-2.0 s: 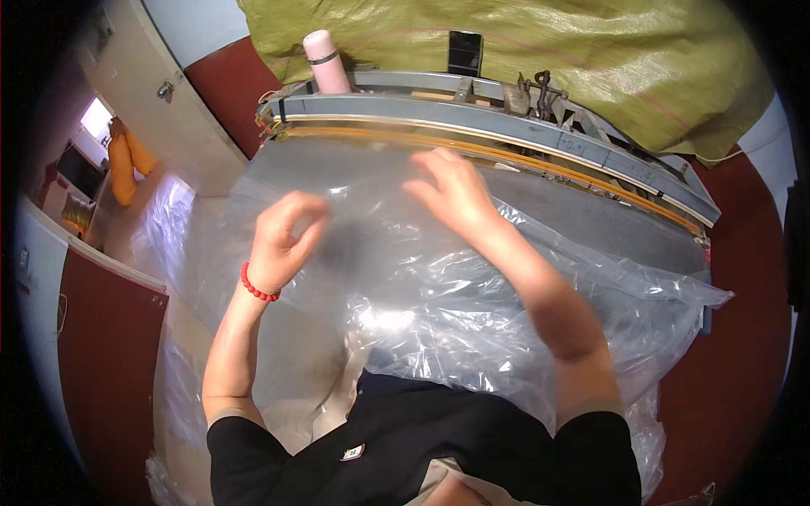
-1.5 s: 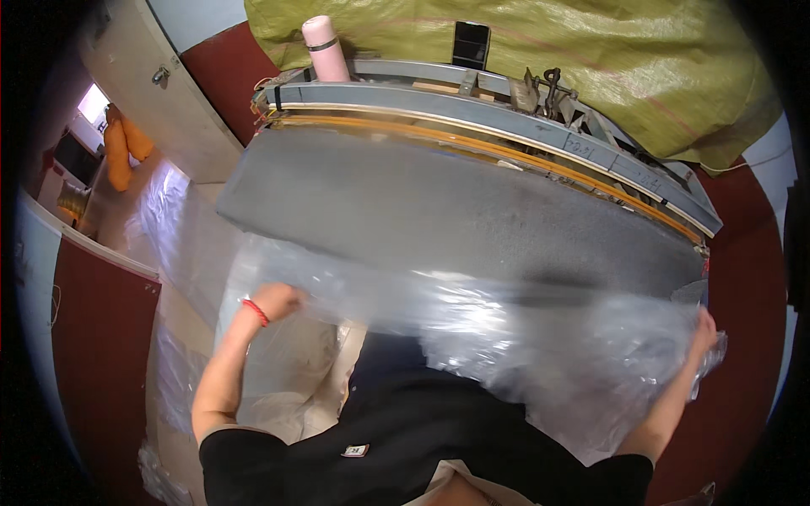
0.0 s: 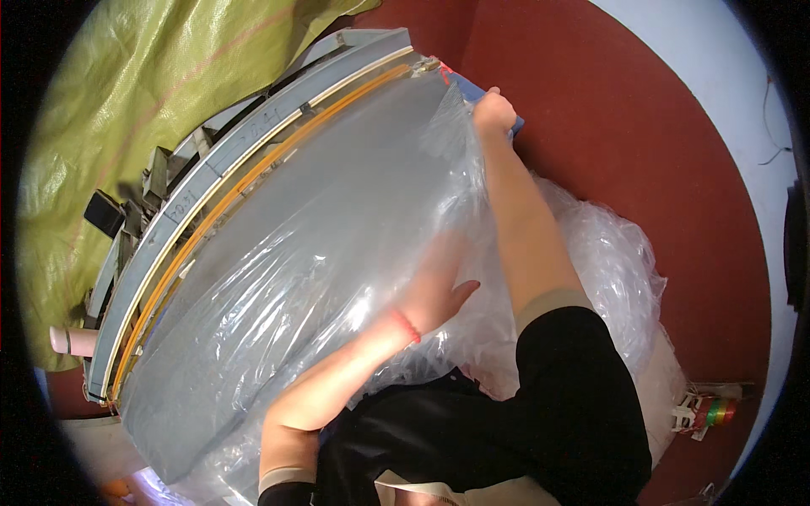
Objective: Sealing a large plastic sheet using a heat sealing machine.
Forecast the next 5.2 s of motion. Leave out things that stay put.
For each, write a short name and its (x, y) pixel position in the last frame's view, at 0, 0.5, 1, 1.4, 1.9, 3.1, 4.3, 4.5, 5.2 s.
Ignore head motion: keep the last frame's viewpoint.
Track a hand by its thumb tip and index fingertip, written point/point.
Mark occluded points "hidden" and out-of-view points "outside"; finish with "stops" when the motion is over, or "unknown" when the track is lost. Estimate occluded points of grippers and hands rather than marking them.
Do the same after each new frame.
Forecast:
large clear plastic sheet: (361, 285) (348, 314) (292, 386) (216, 408) (259, 380) (259, 317) (250, 341) (245, 356) (272, 389)
left hand: (469, 285)/(471, 250) (229, 484)/(236, 475) (238, 472)/(229, 460) unknown
right hand: (491, 98)/(494, 100) (490, 97)/(496, 97) (489, 93)/(497, 92) (489, 93)/(498, 92) (491, 92)/(499, 91) (471, 58)/(469, 62) (456, 63)/(455, 64) (504, 62)/(511, 56) (235, 253)/(243, 249)

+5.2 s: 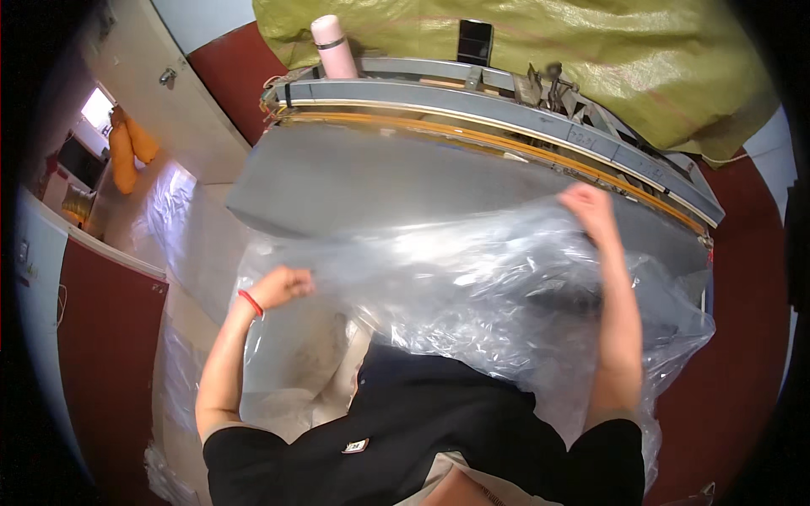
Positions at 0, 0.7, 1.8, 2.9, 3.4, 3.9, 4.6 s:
large clear plastic sheet: (475, 291) (497, 286) (565, 315) (472, 295) (495, 275) (495, 274) (532, 256)
left hand: (309, 288)/(307, 289) (258, 129)/(251, 124) (650, 321)/(651, 318) (410, 217)/(412, 210) (431, 190)/(426, 161) (436, 160)/(424, 155) (344, 118)/(343, 126)
right hand: (566, 202)/(569, 206) (720, 313)/(718, 321) (707, 298)/(709, 306) (711, 299)/(713, 305) (711, 299)/(712, 306) (722, 310)/(718, 313) (696, 233)/(693, 237)

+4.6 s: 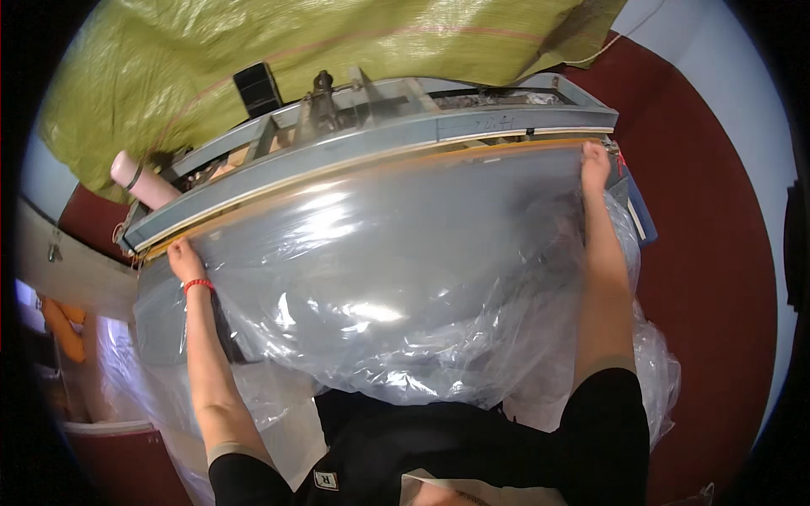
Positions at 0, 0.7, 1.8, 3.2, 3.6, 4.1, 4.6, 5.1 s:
large clear plastic sheet: (405, 278) (397, 280) (338, 384) (334, 329) (349, 308) (488, 296) (504, 294) (482, 307)
left hand: (183, 235)/(187, 242) (172, 241)/(182, 246) (260, 308)/(246, 314) (197, 319)/(182, 307) (167, 277)/(146, 262) (225, 249)/(234, 236) (576, 387)/(584, 375) (555, 422)/(564, 418)
right hand: (589, 144)/(588, 150) (591, 143)/(593, 145) (285, 304)/(281, 302) (642, 192)/(645, 199) (644, 198)/(648, 198) (635, 191)/(638, 199) stops

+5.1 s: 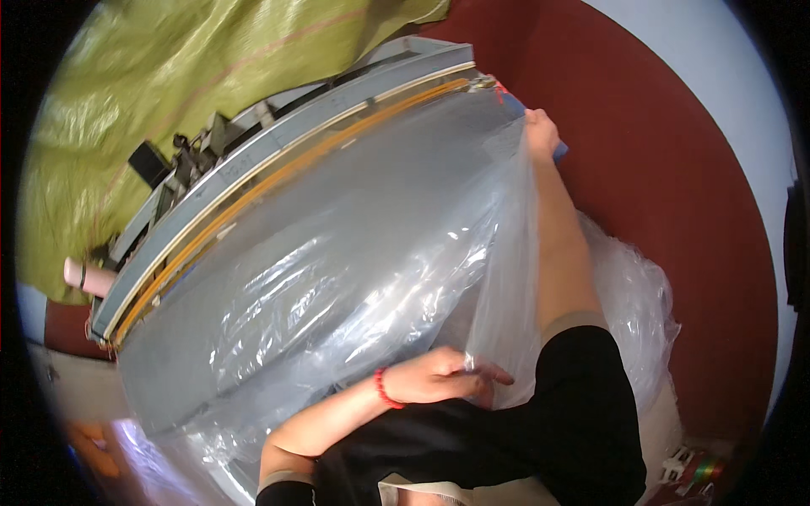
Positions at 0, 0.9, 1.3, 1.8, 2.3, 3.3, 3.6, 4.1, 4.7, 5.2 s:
large clear plastic sheet: (386, 285) (272, 346) (292, 337) (313, 340) (313, 346) (309, 277) (295, 291) (243, 341) (286, 344) (334, 332)
left hand: (479, 385)/(498, 376) (105, 405)/(87, 387) (183, 368)/(169, 355) (185, 321)/(181, 323) (187, 322)/(171, 311) (132, 315)/(137, 321) (133, 320)/(134, 321) (118, 367)/(116, 370) (152, 383)/(152, 383) (206, 419)/(190, 404)
right hand: (530, 111)/(535, 118) (540, 112)/(546, 117) (538, 112)/(544, 117) (579, 110)/(573, 112) (610, 122)/(605, 120) (473, 83)/(478, 88) (479, 80)/(479, 82) (231, 221)/(234, 213) (257, 253)/(265, 243) (426, 150)/(434, 152)

